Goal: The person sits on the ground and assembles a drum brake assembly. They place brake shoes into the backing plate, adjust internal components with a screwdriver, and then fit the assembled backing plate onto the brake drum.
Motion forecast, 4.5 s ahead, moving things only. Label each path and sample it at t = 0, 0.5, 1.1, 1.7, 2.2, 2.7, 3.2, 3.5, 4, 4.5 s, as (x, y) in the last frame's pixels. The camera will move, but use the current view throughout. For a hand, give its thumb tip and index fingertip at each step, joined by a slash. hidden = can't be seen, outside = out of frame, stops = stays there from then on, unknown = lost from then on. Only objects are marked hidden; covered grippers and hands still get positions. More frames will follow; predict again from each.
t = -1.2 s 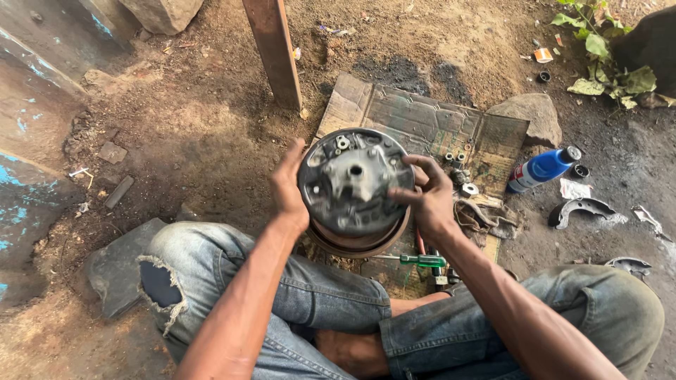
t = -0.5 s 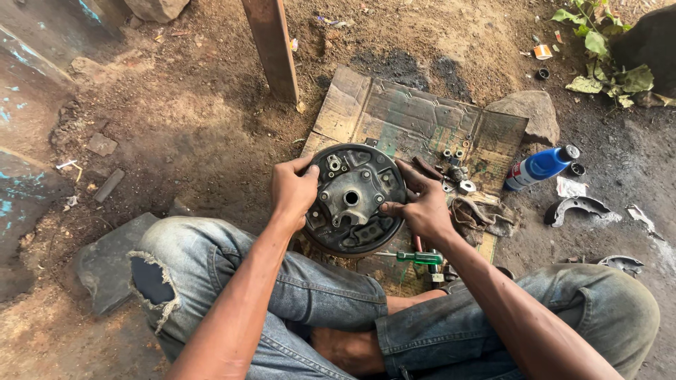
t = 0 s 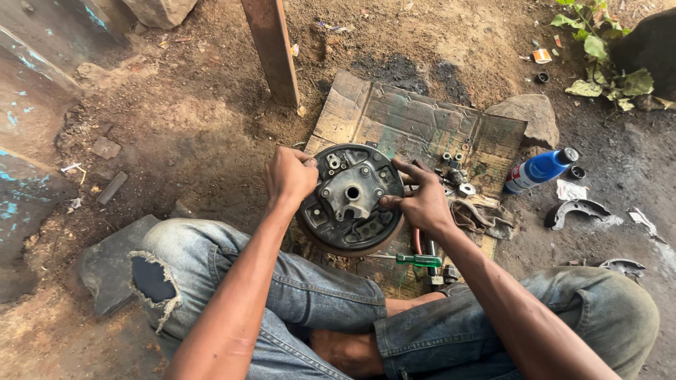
left hand: (312, 163)/(310, 161) (312, 152)/(308, 150) (315, 160)/(311, 160) (313, 159)/(305, 157) (317, 166)/(316, 160) (314, 164)/(315, 155) (314, 164)/(312, 156) (316, 158)/(313, 176) (316, 158)/(307, 182) (316, 157)/(311, 184)
right hand: (381, 205)/(394, 158) (388, 195)/(397, 152) (384, 207)/(394, 172) (381, 206)/(394, 168) (385, 208)/(394, 172) (386, 207)/(394, 166) (385, 205)/(391, 167) (400, 151)/(395, 164) (398, 150)/(392, 186) (400, 150)/(400, 177)

